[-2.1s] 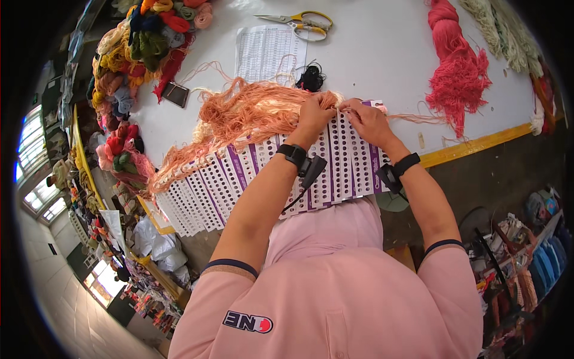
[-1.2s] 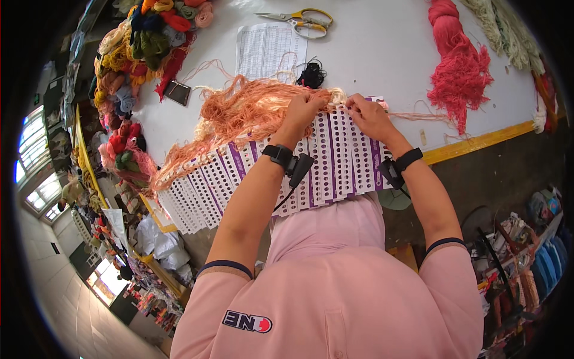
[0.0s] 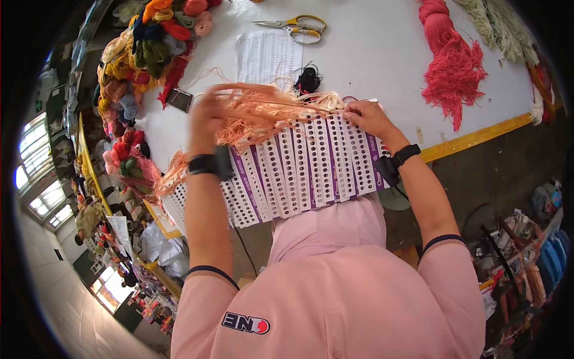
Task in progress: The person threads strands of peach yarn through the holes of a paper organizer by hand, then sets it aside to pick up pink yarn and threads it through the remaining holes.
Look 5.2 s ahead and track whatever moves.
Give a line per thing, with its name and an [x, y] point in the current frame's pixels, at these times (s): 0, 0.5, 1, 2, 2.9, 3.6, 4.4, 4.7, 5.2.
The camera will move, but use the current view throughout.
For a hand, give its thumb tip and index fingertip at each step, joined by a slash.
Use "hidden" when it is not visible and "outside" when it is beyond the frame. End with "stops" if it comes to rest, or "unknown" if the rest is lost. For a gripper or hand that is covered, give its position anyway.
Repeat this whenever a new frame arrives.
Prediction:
peach yarn bundle: [244, 101] [233, 122] [230, 127] [235, 122] [270, 102] [270, 100] [228, 106] [230, 117] [236, 122]
left hand: [230, 93]/[235, 88] [279, 110]/[299, 105] [278, 121]/[301, 115] [284, 119]/[297, 119] [343, 110]/[346, 112] [344, 114]/[341, 117] [172, 125]/[172, 123] [278, 113]/[291, 111] [291, 122]/[310, 118]
right hand: [353, 117]/[353, 119] [343, 123]/[342, 118] [302, 140]/[302, 141] [317, 145]/[318, 148] [358, 113]/[358, 113] [358, 112]/[359, 112] [356, 114]/[357, 113] [348, 122]/[347, 117] [304, 134]/[302, 134]

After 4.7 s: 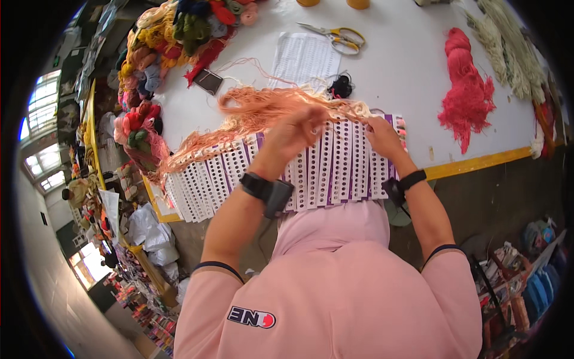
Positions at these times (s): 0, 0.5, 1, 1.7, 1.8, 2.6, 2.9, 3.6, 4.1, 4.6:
peach yarn bundle: [260, 104] [265, 110] [266, 111] [267, 109] [263, 109] [245, 105] [247, 103] [249, 95] [255, 105] [275, 104]
left hand: [308, 108]/[319, 109] [321, 119]/[336, 118] [319, 117]/[334, 115] [320, 117]/[328, 122] [303, 109]/[308, 115] [163, 105]/[161, 96] [152, 92]/[153, 89] [148, 86]/[153, 82] [170, 108]/[170, 112] [242, 88]/[247, 85]
right hand: [364, 129]/[363, 124] [329, 132]/[327, 132] [339, 127]/[335, 131] [346, 125]/[343, 128] [352, 135]/[350, 141] [528, 170]/[526, 171] [499, 136]/[498, 139] [419, 111]/[421, 112] [493, 125]/[494, 130] [454, 131]/[450, 129]

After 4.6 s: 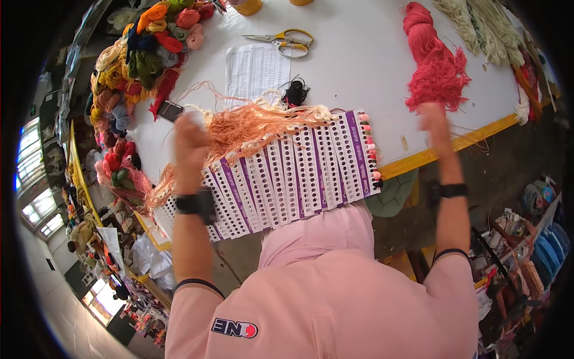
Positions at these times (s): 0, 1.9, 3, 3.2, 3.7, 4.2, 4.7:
peach yarn bundle: [229, 127] [194, 119] [114, 265] [116, 252] [96, 236] [98, 204] [104, 206]
left hand: [193, 120]/[198, 114] [122, 152]/[122, 146] [95, 264]/[91, 251] [106, 252]/[105, 246] [82, 246]/[79, 236] [93, 214]/[92, 210] [95, 222]/[100, 223]
right hand: [426, 114]/[421, 112] [339, 118]/[339, 119] [119, 272]/[122, 268] [110, 256]/[108, 250] [99, 238]/[103, 232] [101, 207]/[106, 206] [115, 188]/[119, 190]

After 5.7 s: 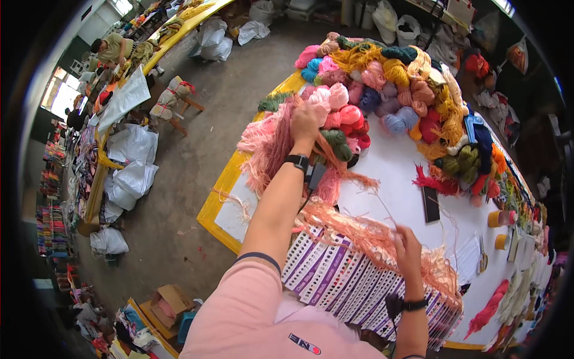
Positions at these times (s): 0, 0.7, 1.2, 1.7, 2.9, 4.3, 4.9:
peach yarn bundle: [328, 153] [268, 140] [260, 131] [260, 127] hidden hidden hidden
bright pink yarn skein: [488, 310] [488, 310] [488, 310] [488, 310] [518, 317] [181, 296] [356, 289]
left hand: [316, 105]/[302, 102] [207, 91]/[212, 89] [297, 119]/[306, 111] [273, 146]/[268, 139] [489, 327]/[519, 292] [182, 308]/[174, 270] [364, 285]/[368, 268]
right hand: [398, 237]/[399, 229] [414, 267]/[411, 263] [408, 284]/[405, 281] [461, 315]/[458, 313] [507, 327]/[521, 318] [444, 269]/[447, 266] [377, 314]/[397, 259]

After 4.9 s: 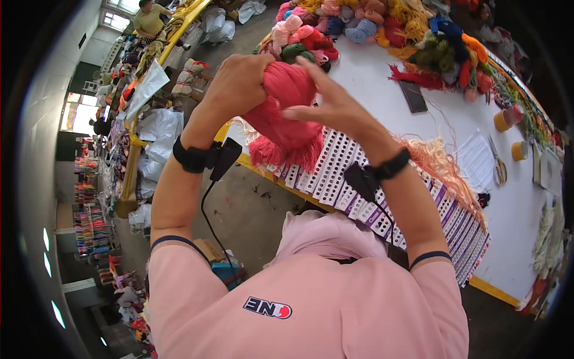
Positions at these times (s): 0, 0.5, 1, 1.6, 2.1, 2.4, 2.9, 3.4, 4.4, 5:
bright pink yarn skein: [285, 108] [207, 70] [162, 85] [253, 109] [257, 113] [244, 114] [244, 113] [239, 115] stops
left hand: [269, 80]/[268, 67] [182, 73]/[193, 76] [137, 58]/[150, 57] [279, 124]/[284, 124] [262, 113]/[269, 118] [242, 104]/[262, 105] [254, 109]/[272, 111] [258, 127]/[270, 116] [225, 111]/[235, 108] [262, 109]/[266, 112]
right hand: [292, 111]/[300, 66] [219, 62]/[219, 50] [297, 120]/[297, 121] [309, 109]/[310, 106] [291, 130]/[290, 114] [286, 137]/[284, 122] [266, 124]/[268, 125] [275, 124]/[271, 130] [306, 117]/[301, 121] [334, 134]/[333, 133]

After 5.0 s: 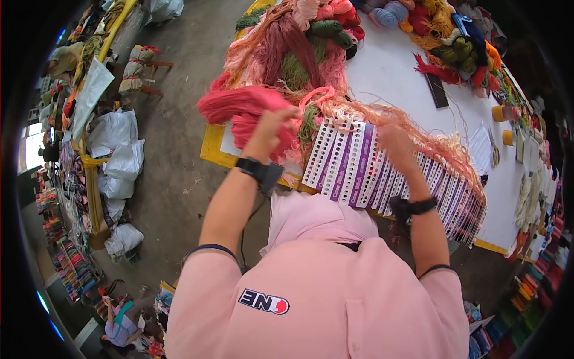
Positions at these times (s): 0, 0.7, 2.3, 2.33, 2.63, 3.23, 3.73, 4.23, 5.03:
bright pink yarn skein: [251, 112] [268, 113] [271, 115] [271, 115] [245, 114] [281, 126] stops
left hand: [290, 107]/[294, 110] [325, 122]/[324, 123] [310, 116]/[309, 112] [298, 108]/[298, 106] [209, 82]/[210, 80] [323, 124]/[337, 121] [335, 141]/[337, 121] [341, 144]/[339, 120] [341, 148]/[340, 121]
right hand: [390, 142]/[387, 139] [335, 124]/[338, 126] [340, 124]/[337, 122] [342, 124]/[339, 122] [352, 123]/[350, 117] [338, 139]/[337, 143] [347, 142]/[344, 147] stops

